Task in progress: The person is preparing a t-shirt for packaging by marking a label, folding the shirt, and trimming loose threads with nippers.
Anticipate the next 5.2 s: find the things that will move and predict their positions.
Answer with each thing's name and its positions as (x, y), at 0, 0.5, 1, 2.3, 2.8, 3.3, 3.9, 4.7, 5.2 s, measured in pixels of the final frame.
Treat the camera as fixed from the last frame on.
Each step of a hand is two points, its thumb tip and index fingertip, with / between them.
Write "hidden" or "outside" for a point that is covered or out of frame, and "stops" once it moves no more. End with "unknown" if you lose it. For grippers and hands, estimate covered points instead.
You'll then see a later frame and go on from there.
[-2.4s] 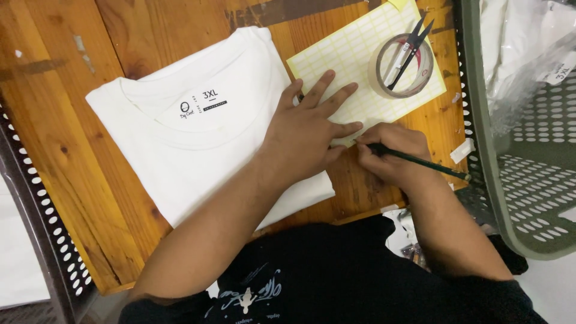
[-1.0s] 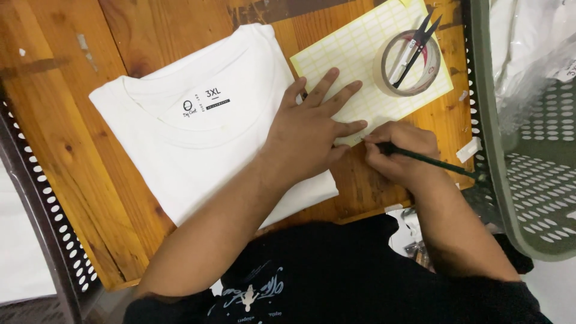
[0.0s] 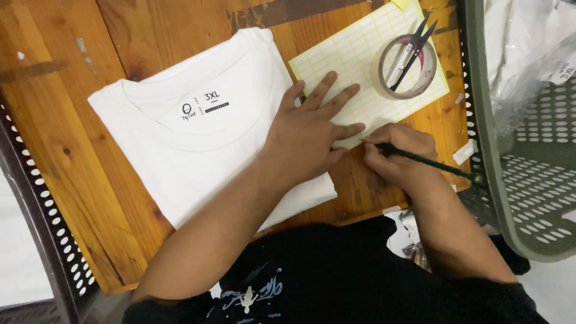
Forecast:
dark green pencil: (423, 160) (460, 144) (447, 102) (415, 114) stops
small white adhesive label: (361, 140) (361, 140) (361, 140) (364, 147) (370, 153) (355, 159) (255, 188) (212, 176) (204, 149)
left hand: (346, 150)/(362, 127) (347, 152)/(362, 128) (341, 154)/(358, 124) (353, 149)/(360, 133) (343, 150)/(356, 137) (346, 162)/(354, 154) (255, 199)/(255, 190) (209, 181)/(214, 178) (192, 152)/(200, 147)
right hand: (370, 145)/(371, 143) (391, 132)/(396, 133) (423, 130)/(441, 161) (363, 146)/(365, 141) (390, 137)/(396, 136) (367, 156)/(375, 146) (271, 185)/(263, 179) (244, 165)/(247, 147) (221, 141)/(226, 135)

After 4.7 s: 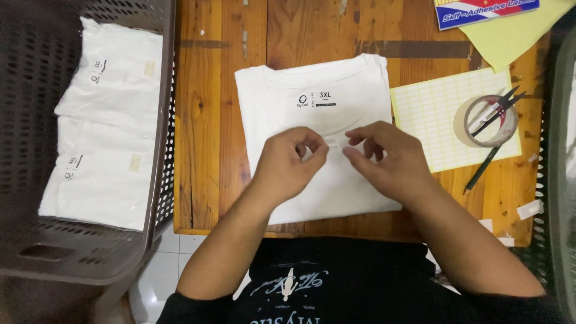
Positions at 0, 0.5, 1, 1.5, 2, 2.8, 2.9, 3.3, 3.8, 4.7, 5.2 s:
black thread nippers: (495, 111) (495, 111) (495, 111) (495, 111) (495, 111) (495, 111) (495, 111) (497, 103) (433, 63) (396, 92) (397, 92)
small white adhesive label: (332, 144) (325, 126) (323, 127) (322, 128) (323, 128) hidden hidden hidden hidden hidden hidden
left hand: (323, 150)/(324, 150) (315, 125)/(317, 125) (311, 127)/(310, 128) (309, 129)/(309, 127) (310, 134)/(314, 128) (335, 148)/(351, 140) (349, 166)/(363, 163) (344, 181)/(355, 181) (342, 95)/(347, 74) (357, 84)/(357, 78) (353, 86)/(357, 78)
right hand: (348, 148)/(353, 136) (334, 125)/(335, 124) (328, 124)/(334, 125) (333, 124)/(341, 124) (332, 125)/(341, 125) (506, 137)/(520, 134) (523, 132)/(526, 131) (485, 108)/(508, 114) (424, 69)/(419, 65) (364, 88)/(363, 79) (364, 85)/(363, 76)

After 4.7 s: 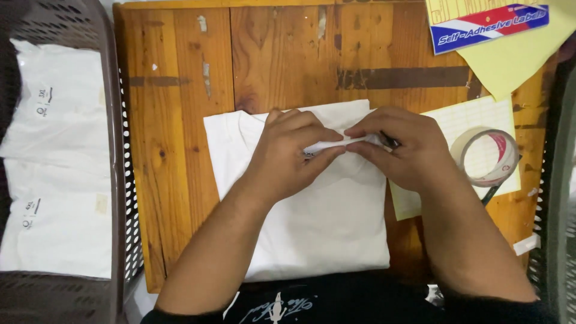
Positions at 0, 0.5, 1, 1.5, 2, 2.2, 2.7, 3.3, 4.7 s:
black thread nippers: (388, 140) (388, 142) (447, 124) (374, 152) (368, 151) (365, 150) (363, 153) (359, 152) (353, 152)
right hand: (351, 143)/(349, 134) (351, 140)/(348, 135) (446, 140)/(452, 94) (372, 157)/(373, 133) (369, 151)/(372, 142) (370, 149)/(368, 142) (364, 155)/(369, 148) (359, 153)/(367, 151) (354, 153)/(363, 147)

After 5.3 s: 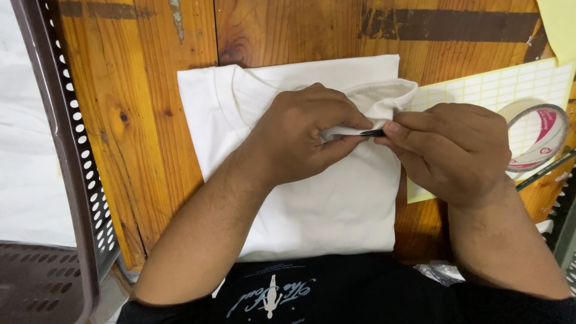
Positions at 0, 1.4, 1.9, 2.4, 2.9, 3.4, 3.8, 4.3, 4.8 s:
black thread nippers: (376, 133) (401, 135) (383, 136) (377, 134) (375, 134) stops
left hand: (365, 137)/(370, 127) (364, 129)/(375, 117) (358, 125)/(373, 124) (362, 130)/(373, 129) (357, 129)/(375, 129) stops
right hand: (376, 134)/(392, 130) (383, 142)/(397, 117) (382, 141)/(391, 128) (377, 137)/(390, 128) (376, 138)/(387, 127) (373, 138)/(382, 127) stops

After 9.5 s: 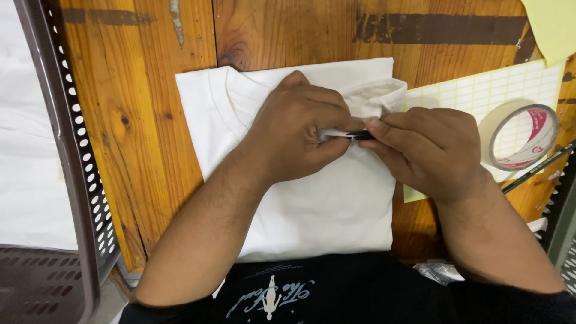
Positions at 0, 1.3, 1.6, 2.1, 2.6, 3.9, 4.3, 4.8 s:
black thread nippers: (364, 135) (360, 135) (360, 136) (367, 135) (433, 111) (420, 133) (396, 107) (400, 113)
left hand: (346, 135)/(366, 132) (347, 134)/(366, 131) (348, 136)/(365, 132) (347, 134)/(362, 129) (345, 120)/(355, 119) (341, 108)/(355, 98) (336, 104)/(349, 100) (337, 103)/(349, 101)
right hand: (362, 142)/(372, 127) (356, 143)/(369, 127) (357, 143)/(368, 128) (362, 148)/(372, 123) (402, 118)/(427, 75) (398, 139)/(398, 134) (408, 116)/(375, 83) (380, 130)/(386, 82)

